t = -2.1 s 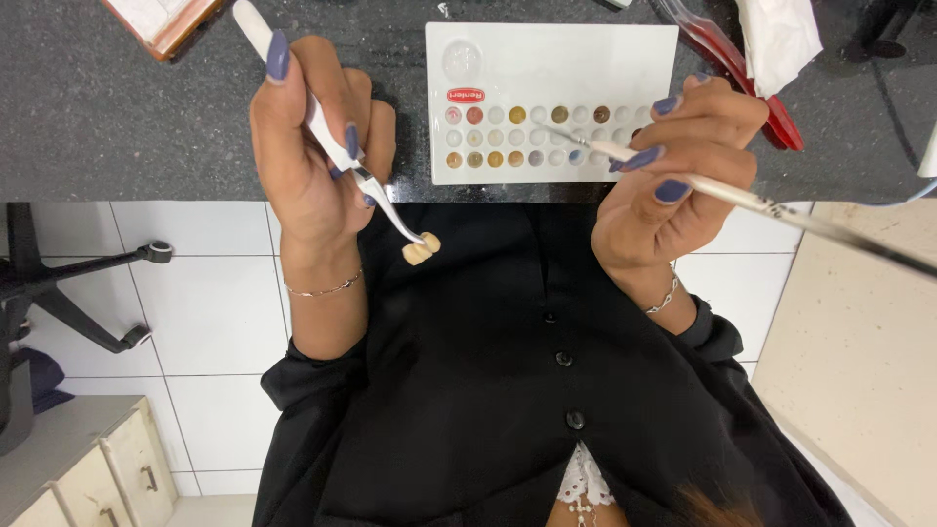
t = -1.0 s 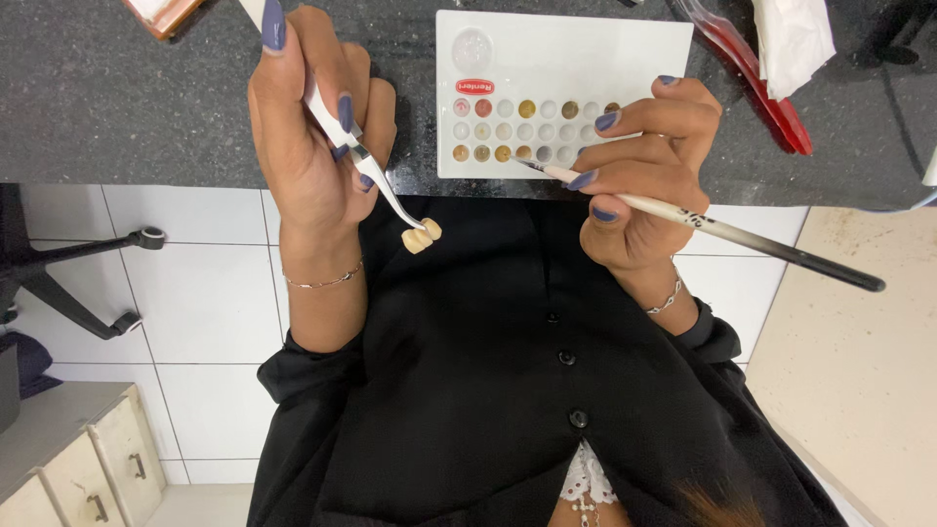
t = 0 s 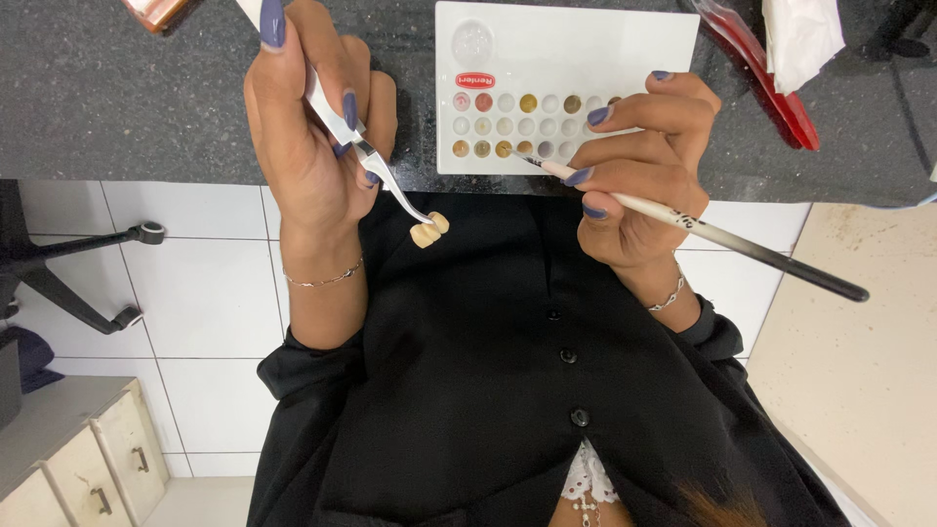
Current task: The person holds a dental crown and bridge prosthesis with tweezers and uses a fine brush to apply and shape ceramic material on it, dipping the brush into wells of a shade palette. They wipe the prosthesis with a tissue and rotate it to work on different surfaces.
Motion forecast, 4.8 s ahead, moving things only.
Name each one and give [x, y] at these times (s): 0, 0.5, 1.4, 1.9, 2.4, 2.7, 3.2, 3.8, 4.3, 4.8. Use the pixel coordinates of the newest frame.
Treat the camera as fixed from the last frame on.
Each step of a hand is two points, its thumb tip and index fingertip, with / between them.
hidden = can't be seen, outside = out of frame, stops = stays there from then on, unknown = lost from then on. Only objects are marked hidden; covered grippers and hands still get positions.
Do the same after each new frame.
curved metal tweezers: [340, 127] [341, 127] [400, 78] [413, 78] [406, 80] [405, 82] [368, 76] [415, 43] [465, 115] [463, 117]
ivory dental bridge: [429, 230] [430, 228] [529, 140] [529, 156] [524, 158] [521, 159] [508, 119] [571, 20] [623, 56] [629, 65]
fine white brush with black end: [684, 221] [682, 220] [766, 216] [714, 257] [704, 257] [704, 262] [694, 266] [867, 70] [834, 174] [750, 135]
white paper tissue: [802, 40] [802, 40] [802, 40] [802, 40] [802, 40] [802, 40] [802, 40] [788, 49] [715, 75] [646, 82]
left hand: [261, 30]/[337, 109] [264, 32]/[339, 107] [325, 38]/[405, 66] [337, 36]/[417, 61] [330, 44]/[412, 67] [327, 41]/[407, 75] [289, 55]/[371, 72] [368, 46]/[396, 44] [432, 112]/[451, 104] [430, 108]/[453, 107]
right hand: [581, 204]/[590, 173] [583, 204]/[592, 173] [759, 233]/[751, 197] [700, 284]/[681, 233] [684, 288]/[656, 236] [681, 288]/[662, 237] [645, 280]/[631, 237] [826, 70]/[868, 35] [750, 94]/[808, 107] [638, 115]/[742, 104]

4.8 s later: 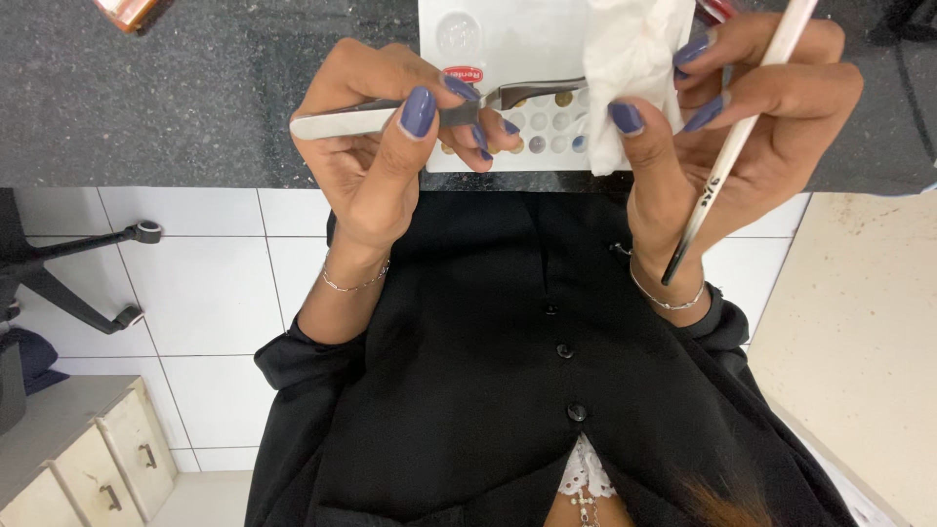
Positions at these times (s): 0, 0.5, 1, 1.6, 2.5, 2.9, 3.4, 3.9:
curved metal tweezers: [451, 113] [463, 130] [459, 112] [359, 38] [517, 129] [525, 132] stops
ivory dental bridge: [620, 55] [626, 64] [632, 72] [584, 48] [512, 13] [524, 20] [526, 32] [525, 34]
fine white brush with black end: [747, 124] [750, 95] [880, 130] [689, 218] [756, 188] [690, 225] stops
white paper tissue: [637, 73] [638, 80] [827, 25] hidden hidden hidden hidden hidden
left hand: [417, 105]/[441, 103] [429, 118]/[454, 114] [398, 105]/[444, 79] [320, 74]/outside [525, 151]/[512, 50] [531, 157]/[533, 69] [531, 160]/[528, 79] [531, 160]/[527, 81]
right hand: [632, 105]/[738, 92] [640, 116]/[727, 100] [820, 78]/[874, 75] [583, 215]/[562, 177] [718, 241]/[740, 199] [672, 242]/[669, 193] [667, 245]/[669, 197] [659, 249]/[666, 200]

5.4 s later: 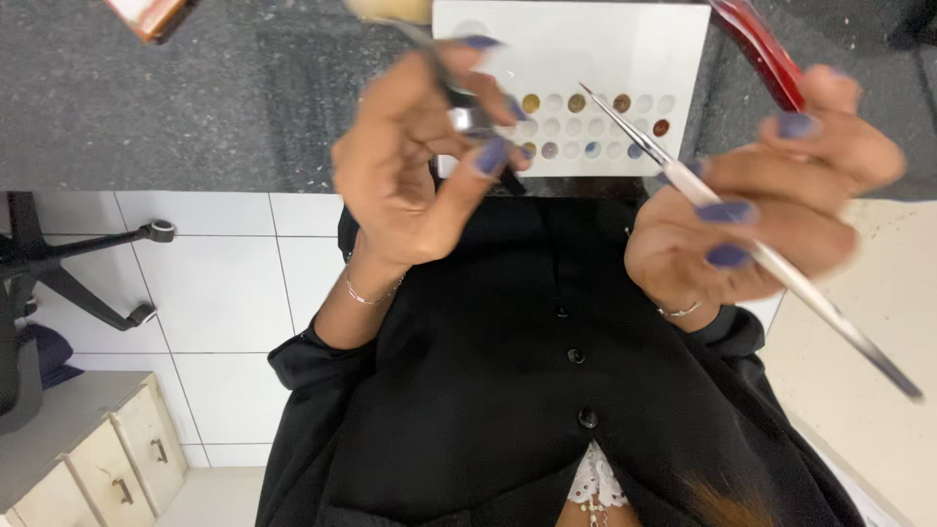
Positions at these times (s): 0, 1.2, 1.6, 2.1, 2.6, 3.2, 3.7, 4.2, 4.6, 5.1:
curved metal tweezers: [466, 117] [482, 187] [488, 189] [487, 186] [493, 186] [499, 191] [483, 199] [460, 215] [477, 200] [485, 201]
ivory dental bridge: [389, 9] [451, 124] [463, 133] [465, 130] [475, 136] [484, 136] [457, 145] [416, 162] [435, 135] [458, 138]
fine white brush with black end: [744, 237] [683, 240] [653, 261] [654, 256] [663, 258] [679, 273] [711, 264] [661, 228] [704, 260] [627, 274]
left hand: [499, 144]/[473, 60] [493, 190]/[483, 167] [496, 194]/[486, 175] [495, 193]/[488, 173] [504, 197]/[497, 171] [515, 200]/[502, 174] [493, 206]/[483, 194] [472, 223]/[454, 208] [489, 205]/[471, 190] [503, 204]/[483, 180]
right hand: [696, 256]/[693, 199] [646, 249]/[631, 208] [600, 265]/[596, 219] [599, 260]/[589, 216] [612, 266]/[601, 215] [626, 276]/[617, 225] [651, 263]/[632, 218] [560, 198]/[560, 180] [639, 235]/[623, 206] [569, 288]/[571, 239]

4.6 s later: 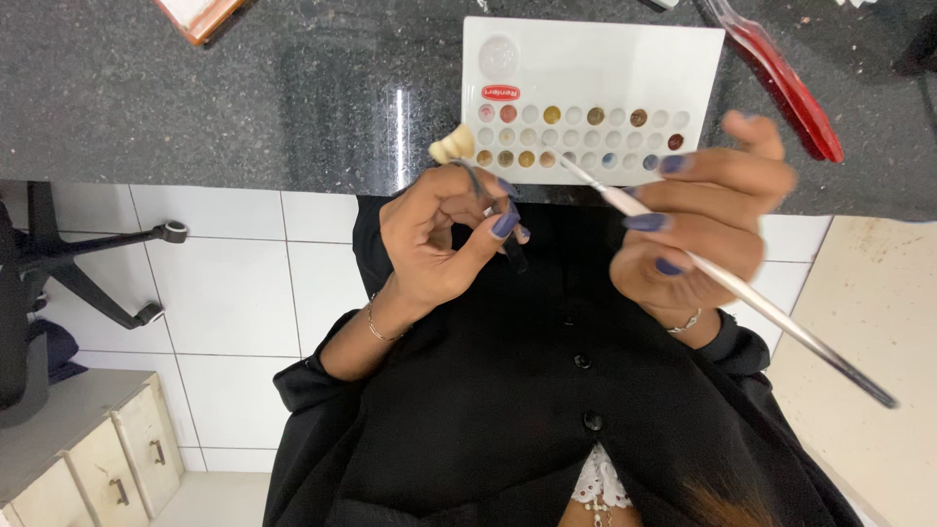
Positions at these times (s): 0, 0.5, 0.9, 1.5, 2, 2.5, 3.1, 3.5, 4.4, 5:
ivory dental bridge: [452, 145] [474, 149] [480, 149] [481, 152] [481, 151] [474, 153] [416, 152] [418, 141] [456, 121] [458, 126]
fine white brush with black end: [714, 272] [638, 284] [649, 291] [660, 292] [655, 290] [677, 307] [680, 244] [690, 251] [624, 273] [623, 285]
left hand: [502, 214]/[485, 199] [516, 214]/[497, 190] [520, 215]/[505, 190] [522, 217]/[503, 195] [521, 218]/[502, 196] [514, 218]/[498, 197] [481, 219]/[473, 196] [488, 208]/[473, 184] [514, 198]/[491, 165] [515, 199]/[494, 168]
right hand: [651, 246]/[635, 219] [581, 296]/[582, 249] [594, 296]/[591, 245] [597, 294]/[597, 248] [595, 296]/[594, 244] [618, 308]/[606, 255] [572, 213]/[572, 193] [599, 225]/[590, 198] [563, 268]/[563, 232] [555, 271]/[553, 237]

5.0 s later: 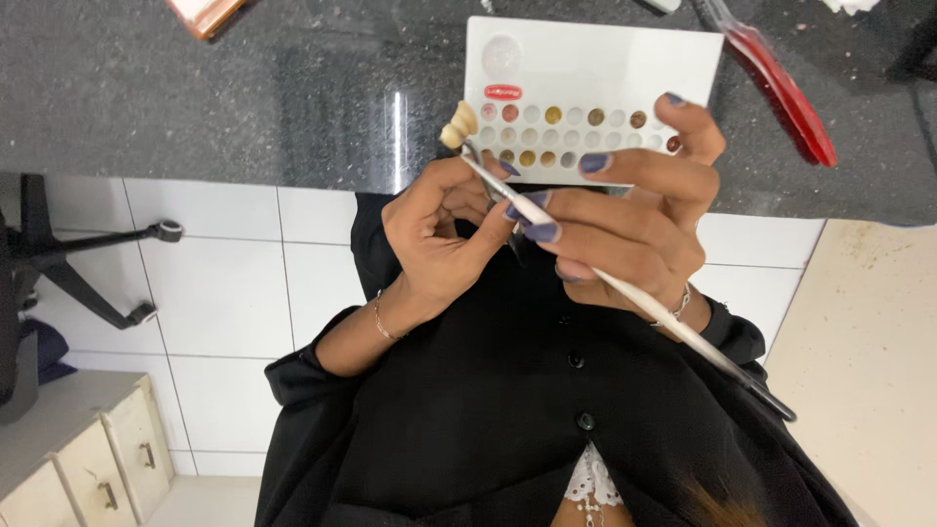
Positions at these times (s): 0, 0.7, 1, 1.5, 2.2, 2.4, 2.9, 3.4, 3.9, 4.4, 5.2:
curved metal tweezers: [496, 202] [492, 203] [493, 205] [495, 203] [494, 195] [495, 196] [493, 199] [491, 194] [451, 228] [466, 214] [492, 198]
ivory dental bridge: [458, 126] [454, 133] [458, 135] [460, 135] [466, 132] [469, 134] [467, 136] [462, 136] [405, 180] [429, 163] [477, 153]
fine white brush with black end: [621, 284] [631, 283] [630, 281] [623, 291] [678, 280] [644, 280] [659, 289] [665, 283] [683, 248] [668, 249] [672, 276]
left hand: [514, 199]/[493, 168] [511, 204]/[486, 172] [511, 206]/[487, 176] [513, 207]/[489, 176] [507, 196]/[500, 172] [510, 198]/[500, 174] [511, 199]/[501, 175] [505, 198]/[501, 174] [450, 225]/[464, 212] [470, 212]/[477, 197] [501, 197]/[502, 189]
right hand: [553, 270]/[552, 236] [565, 272]/[560, 236] [565, 276]/[564, 238] [559, 287]/[558, 250] [585, 266]/[594, 233] [582, 290]/[587, 243] [588, 289]/[594, 246] [587, 283]/[597, 238] [594, 236]/[589, 206] [569, 224]/[574, 198] [635, 286]/[629, 239]

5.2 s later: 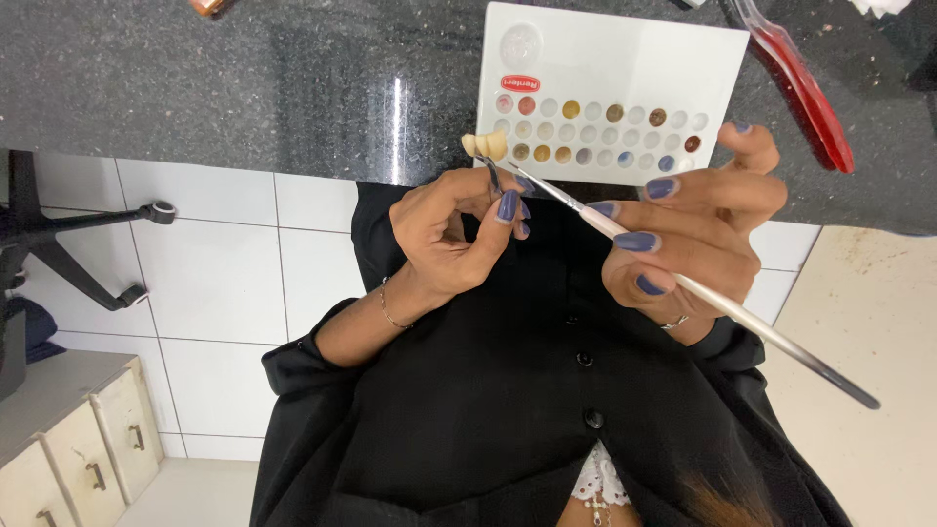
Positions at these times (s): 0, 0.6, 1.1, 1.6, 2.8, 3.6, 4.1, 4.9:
curved metal tweezers: [498, 192] [496, 193] [493, 194] [500, 193] [515, 193] [498, 212] [498, 215] [508, 209]
ivory dental bridge: [485, 145] [484, 148] [482, 150] [490, 143] [512, 139] [468, 162] [471, 173] [492, 163]
fine white brush with black end: [679, 278] [684, 279] [682, 286] [690, 291] [675, 292] [696, 247] [681, 249] [659, 301]
left hand: [507, 191]/[509, 183] [506, 194]/[507, 189] [504, 194]/[504, 191] [511, 194]/[509, 182] [531, 195]/[522, 172] [512, 218]/[497, 202] [514, 224]/[494, 211] [527, 213]/[507, 203]
right hand: [641, 288]/[636, 239] [634, 288]/[627, 232] [640, 304]/[634, 241] [637, 292]/[630, 231] [622, 285]/[623, 238] [623, 228]/[617, 204] [614, 239]/[616, 212] [628, 309]/[622, 272]

